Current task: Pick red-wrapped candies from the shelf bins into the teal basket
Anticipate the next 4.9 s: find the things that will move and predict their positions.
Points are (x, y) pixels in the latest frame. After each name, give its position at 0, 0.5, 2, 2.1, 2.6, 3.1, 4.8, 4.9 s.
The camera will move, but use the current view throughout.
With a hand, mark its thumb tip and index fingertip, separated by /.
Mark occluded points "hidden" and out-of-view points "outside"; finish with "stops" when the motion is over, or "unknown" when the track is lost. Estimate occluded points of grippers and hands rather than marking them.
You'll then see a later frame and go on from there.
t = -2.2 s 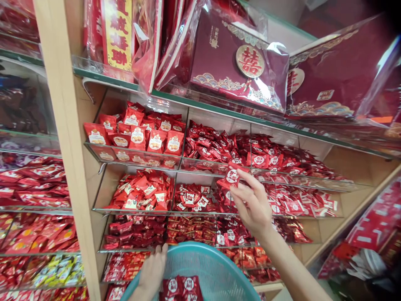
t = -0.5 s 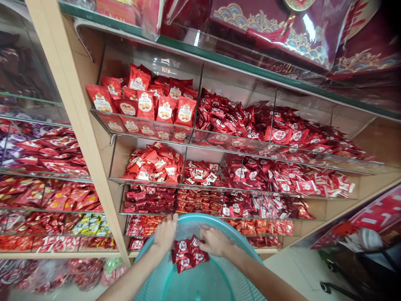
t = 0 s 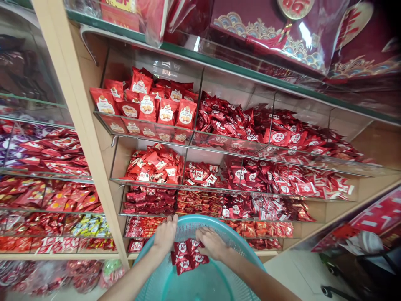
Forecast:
teal plastic basket: (197, 268) (192, 247) (204, 266) (205, 270) (202, 275) (200, 281) (197, 248) (193, 245)
red-wrapped candy: hidden hidden (269, 118) (255, 150) (187, 231) (182, 255) (189, 283) (189, 283)
right hand: (200, 247)/(196, 242) (198, 218)/(196, 215) (265, 122)/(269, 117) (249, 155)/(252, 147) (195, 239)/(194, 243) (189, 267)/(194, 267) unknown

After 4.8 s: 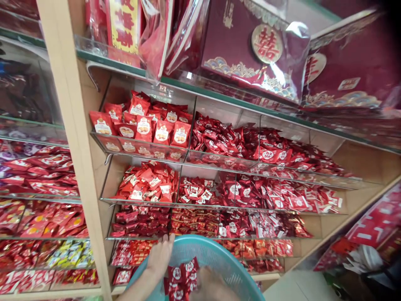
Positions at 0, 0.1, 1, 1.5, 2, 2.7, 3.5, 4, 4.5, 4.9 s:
teal plastic basket: (193, 276) (189, 273) (194, 267) (193, 266) (195, 274) outside outside outside outside outside
red-wrapped candy: hidden hidden hidden (229, 138) (251, 149) outside outside outside outside outside
left hand: (164, 245)/(172, 236) (163, 246)/(172, 235) (162, 246)/(170, 236) (161, 247)/(170, 235) (161, 247)/(170, 235) (169, 248)/(173, 242) (168, 252)/(172, 244) (170, 252)/(173, 244) (169, 251)/(172, 245) (169, 249)/(172, 243)

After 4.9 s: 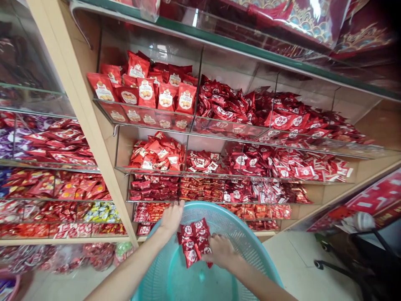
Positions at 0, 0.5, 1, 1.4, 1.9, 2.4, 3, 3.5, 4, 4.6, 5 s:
teal plastic basket: (206, 259) (208, 260) (208, 259) (209, 245) (202, 229) (200, 227) (206, 241) (207, 253) stops
red-wrapped candy: hidden hidden hidden hidden hidden hidden (208, 172) (210, 217) (203, 239) (203, 244) (204, 243)
right hand: (204, 259)/(208, 245) (218, 258)/(206, 247) (207, 267)/(199, 240) (197, 250)/(194, 233) (229, 106)/(231, 95) (231, 87)/(229, 91) (220, 170)/(218, 171) (205, 207)/(206, 209) (208, 248)/(200, 236) (210, 252)/(202, 240) (214, 245)/(204, 238)

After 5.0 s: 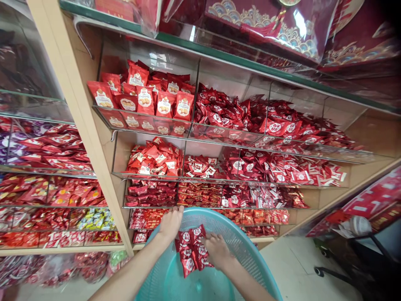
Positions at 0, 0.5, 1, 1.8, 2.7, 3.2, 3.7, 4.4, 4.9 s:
teal plastic basket: (207, 262) (201, 237) (200, 235) (204, 242) (205, 265) (206, 268) stops
red-wrapped candy: hidden hidden hidden (235, 133) (196, 244) (198, 243) (200, 258) (196, 257) (194, 258)
right hand: (212, 253)/(202, 245) (213, 211)/(208, 204) (227, 113)/(228, 110) (248, 129)/(249, 132) (200, 251)/(197, 235) (200, 249)/(198, 223) (198, 245)/(200, 249) (196, 252)/(200, 256) (197, 253)/(202, 258)

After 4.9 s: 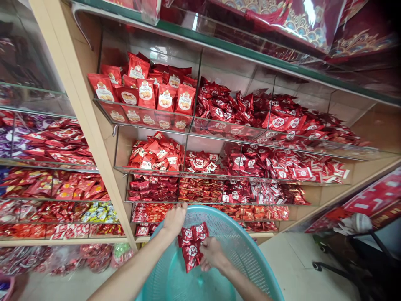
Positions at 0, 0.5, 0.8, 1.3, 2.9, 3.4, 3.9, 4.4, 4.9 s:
teal plastic basket: (208, 261) (209, 257) (205, 242) (204, 234) (205, 254) (205, 256) (206, 254) (206, 255) (206, 250)

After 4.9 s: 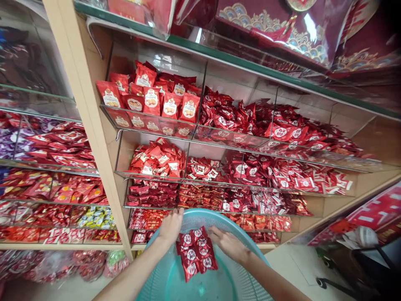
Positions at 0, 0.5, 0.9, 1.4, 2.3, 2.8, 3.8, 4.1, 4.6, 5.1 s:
teal plastic basket: (206, 263) (205, 243) (203, 240) (208, 247) (208, 269) (209, 270) (204, 244) (203, 240) (201, 237) (205, 243)
red-wrapped candy: hidden hidden hidden (241, 144) (195, 236) (192, 244) (187, 247) stops

